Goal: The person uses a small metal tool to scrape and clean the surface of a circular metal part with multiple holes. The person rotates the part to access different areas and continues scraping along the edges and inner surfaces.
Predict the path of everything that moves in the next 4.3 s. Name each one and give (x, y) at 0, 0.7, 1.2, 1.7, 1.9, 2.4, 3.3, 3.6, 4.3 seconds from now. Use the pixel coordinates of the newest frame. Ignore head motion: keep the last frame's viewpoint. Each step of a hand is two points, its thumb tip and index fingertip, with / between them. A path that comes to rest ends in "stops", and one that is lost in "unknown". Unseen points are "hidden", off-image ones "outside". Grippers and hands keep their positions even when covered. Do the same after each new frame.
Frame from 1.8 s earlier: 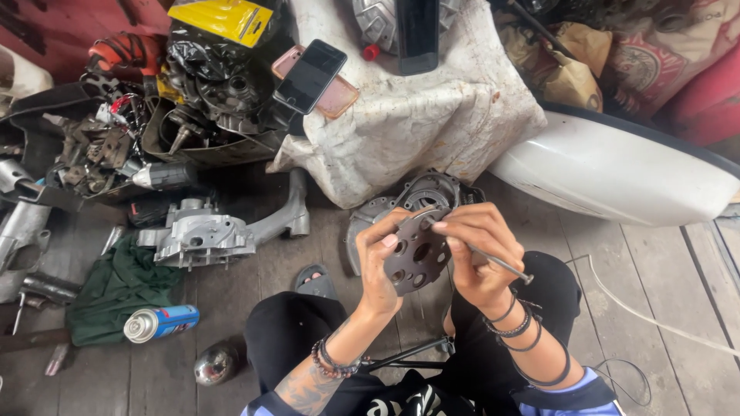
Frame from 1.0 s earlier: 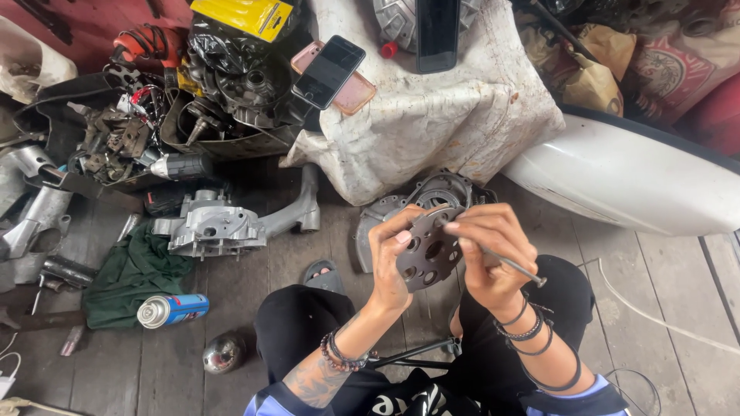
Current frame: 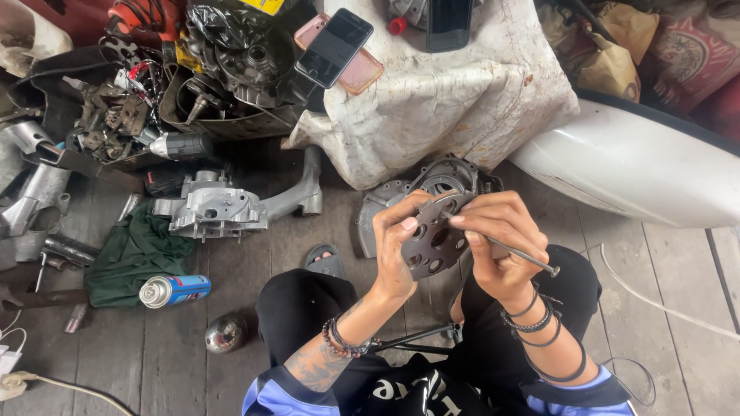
left hand: (415, 217)/(450, 212) (412, 217)/(444, 213) (413, 217)/(447, 207) (418, 221)/(450, 197) stops

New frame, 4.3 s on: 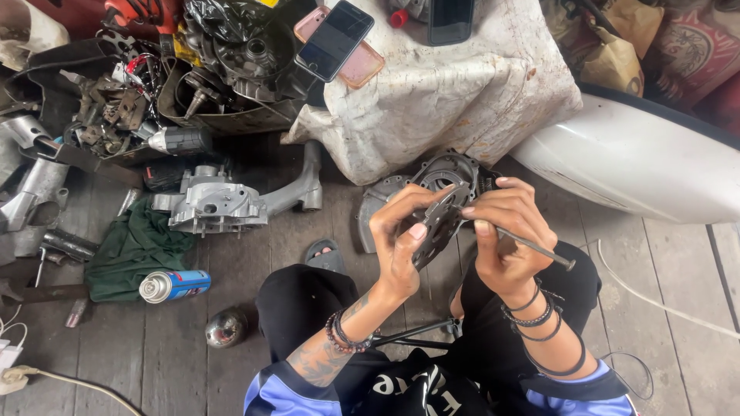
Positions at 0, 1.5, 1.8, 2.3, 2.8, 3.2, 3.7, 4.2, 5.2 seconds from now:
long metal nail: (519, 239) (520, 240) (513, 247) (514, 245) (521, 244) (518, 251) (518, 259) (518, 248) (494, 260)
right hand: (477, 219)/(461, 216) (476, 219)/(461, 217) (474, 222)/(459, 220) (474, 222)/(459, 219) (484, 226)/(467, 218) (481, 222)/(468, 213) (476, 229)/(465, 218) (482, 217)/(467, 209) (453, 244)/(443, 235)

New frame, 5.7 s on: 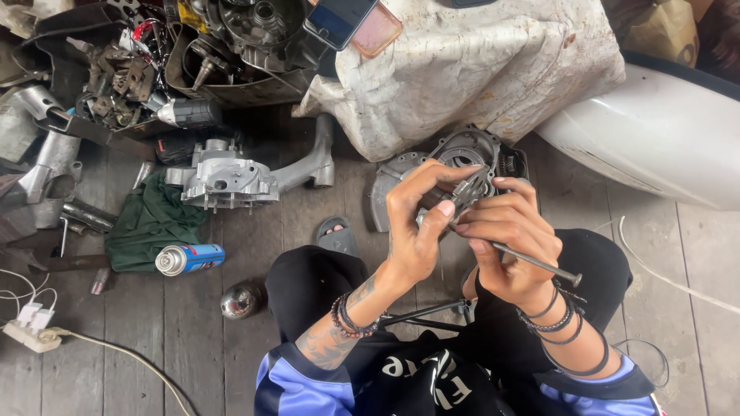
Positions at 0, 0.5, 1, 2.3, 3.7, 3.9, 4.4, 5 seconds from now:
round metal plate with holes: (460, 203) (465, 203) (458, 203) (430, 191) (430, 194) (438, 197) (437, 196) (431, 195)
long metal nail: (518, 254) (512, 261) (516, 240) (480, 302) (479, 272) (478, 274) (487, 264) (486, 256)
left hand: (450, 199)/(475, 167) (451, 192)/(479, 168) (444, 190)/(475, 162) (415, 209)/(456, 159) (400, 184)/(443, 147) (408, 181)/(455, 151) (407, 183)/(451, 150) (402, 188)/(446, 148)
right hand: (472, 237)/(457, 231) (472, 229)/(460, 216) (475, 226)/(453, 224) (444, 261)/(438, 252) (445, 243)/(429, 235) (441, 250)/(425, 246) (452, 239)/(437, 233) (445, 245)/(430, 250)

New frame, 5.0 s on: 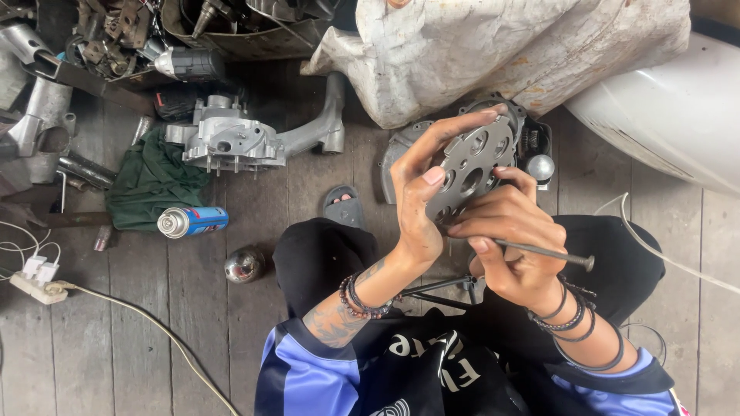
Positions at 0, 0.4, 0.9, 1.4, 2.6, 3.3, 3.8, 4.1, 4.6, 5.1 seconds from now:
round metal plate with holes: (469, 176) (472, 177) (469, 176) (470, 178) (467, 177) (477, 170) (527, 196) (504, 200) (503, 192) (500, 193)
long metal nail: (520, 246) (525, 252) (508, 273) (516, 262) (524, 244) (546, 242) (577, 252) (576, 281) (560, 260) (552, 262)
left hand: (439, 166)/(490, 121) (449, 167)/(497, 124) (445, 160)/(491, 118) (442, 158)/(493, 120) (426, 161)/(474, 117) (425, 148)/(470, 128) (494, 165)/(545, 152) (520, 161)/(545, 141) (505, 147)/(538, 132) (493, 141)/(535, 134)
right hand: (476, 231)/(456, 235) (482, 238)/(458, 234) (477, 235)/(458, 220) (479, 230)/(458, 219) (480, 227)/(458, 218) (513, 220)/(485, 209) (557, 231)/(533, 211) (544, 262)/(526, 252) (525, 246)/(514, 240) (515, 246)/(502, 244)

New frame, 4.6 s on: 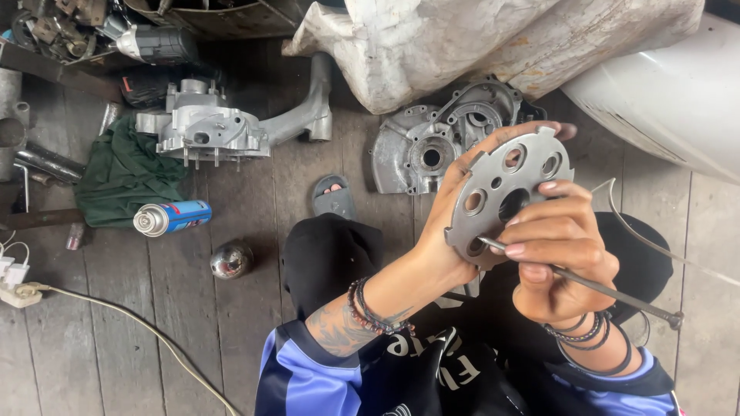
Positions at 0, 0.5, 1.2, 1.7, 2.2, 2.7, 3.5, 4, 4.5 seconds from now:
long metal nail: (575, 277) (565, 278) (565, 271) (559, 272) (565, 261) (564, 268) (567, 270) (563, 276) (561, 280)
left hand: (513, 149)/(551, 134) (500, 142)/(547, 135) (491, 137)/(540, 131) (489, 135)/(536, 130) (493, 133)/(536, 128) (494, 138)/(538, 130) (497, 138)/(539, 134) (484, 139)/(547, 137) (478, 139)/(548, 137)
right hand: (537, 262)/(523, 251) (526, 261)/(509, 256) (528, 258)/(512, 248) (520, 256)/(502, 250) (525, 250)/(506, 241) (522, 255)/(501, 249) (525, 257)/(506, 247) (521, 263)/(499, 253) (519, 262)/(497, 255)

